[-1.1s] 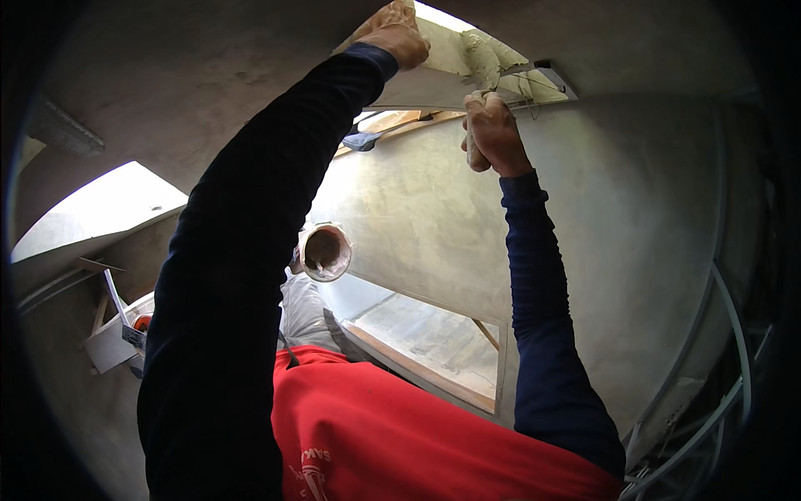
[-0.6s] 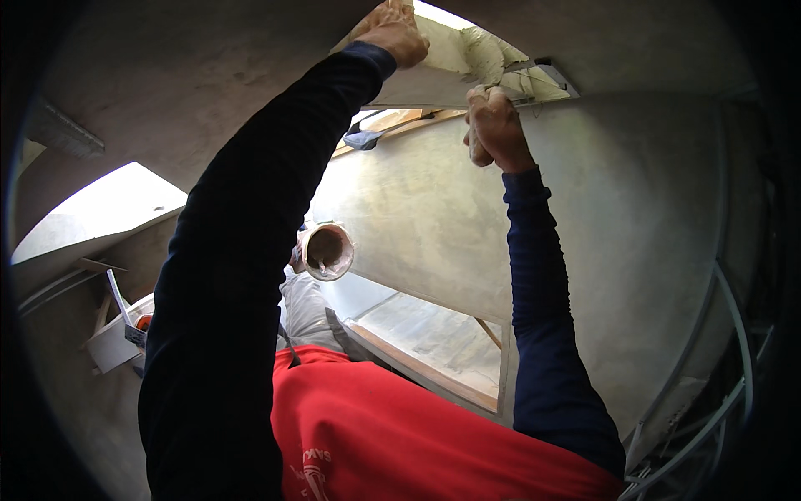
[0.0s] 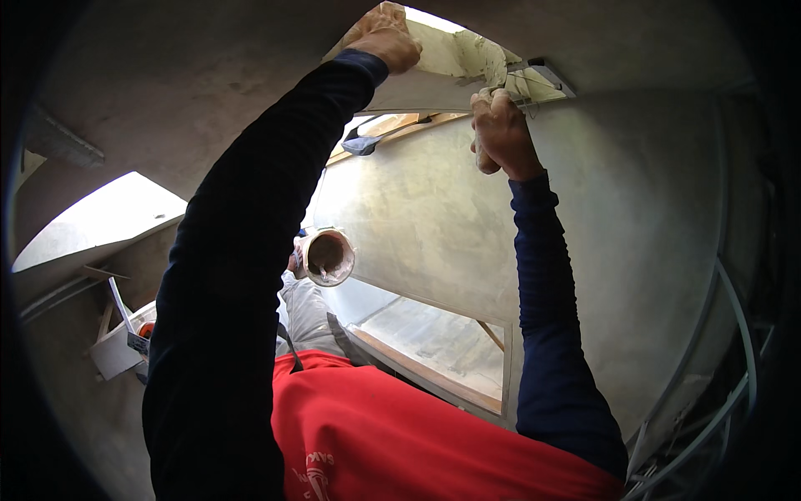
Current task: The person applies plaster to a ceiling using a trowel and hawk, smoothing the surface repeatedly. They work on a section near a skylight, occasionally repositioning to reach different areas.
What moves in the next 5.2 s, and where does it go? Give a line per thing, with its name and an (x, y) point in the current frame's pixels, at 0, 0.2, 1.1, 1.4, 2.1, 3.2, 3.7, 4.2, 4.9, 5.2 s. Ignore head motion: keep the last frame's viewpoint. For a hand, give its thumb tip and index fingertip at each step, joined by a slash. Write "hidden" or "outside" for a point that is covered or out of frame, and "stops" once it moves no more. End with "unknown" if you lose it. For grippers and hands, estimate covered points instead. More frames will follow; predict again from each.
small plaster-covered pointing trowel: (493, 80) (502, 79) (472, 64) (486, 68) (493, 83) (337, 310) (327, 269) (315, 269) hidden hidden
left hand: (415, 41)/(396, 7) (417, 41)/(398, 14) (419, 42)/(405, 12) (424, 41)/(400, 19) (417, 43)/(389, 31) (380, 80)/(397, 33) unknown
right hand: (472, 112)/(479, 111) (477, 111)/(489, 110) (457, 83)/(462, 92) (460, 88)/(477, 89) (465, 102)/(490, 95) (332, 311)/(328, 315) (330, 269)/(326, 269) (321, 270)/(314, 273) (366, 258)/(362, 256) (355, 202)/(352, 205)

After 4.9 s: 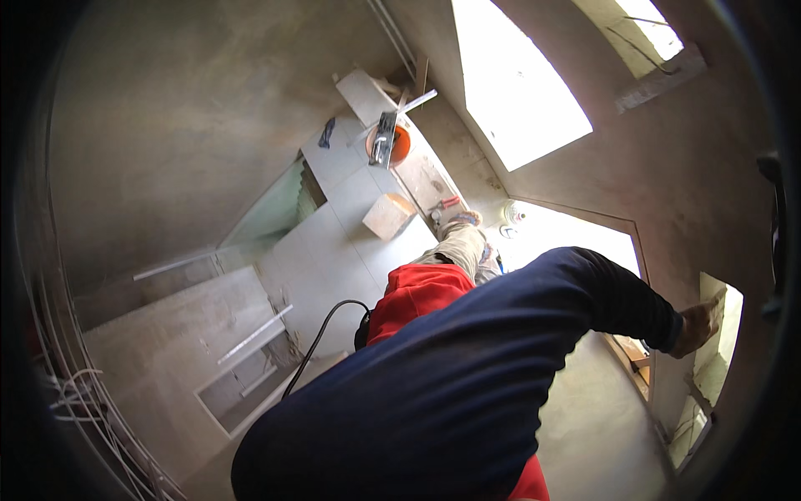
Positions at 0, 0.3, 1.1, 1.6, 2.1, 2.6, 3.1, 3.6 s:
rectangular steel finishing trowel: (383, 138) (383, 138) (383, 138) (386, 137) (358, 149) (363, 156) (384, 153) (381, 108)
small dark rectangular plastering float: hidden hidden hidden hidden (392, 144) (401, 153) (407, 156) (426, 184)
left hand: (691, 343)/(714, 324) (687, 354)/(712, 332) (408, 169)/(396, 166) (388, 160)/(373, 154) (360, 174)/(348, 178) (368, 176)/(358, 184) (387, 177)/(375, 177) (398, 101)/(399, 98)
right hand: (507, 348)/(505, 344) (561, 329)/(556, 327) (539, 305)/(538, 308) (449, 148)/(449, 155) (386, 158)/(385, 148) (394, 158)/(398, 156) (414, 147)/(411, 154) (450, 183)/(437, 179)

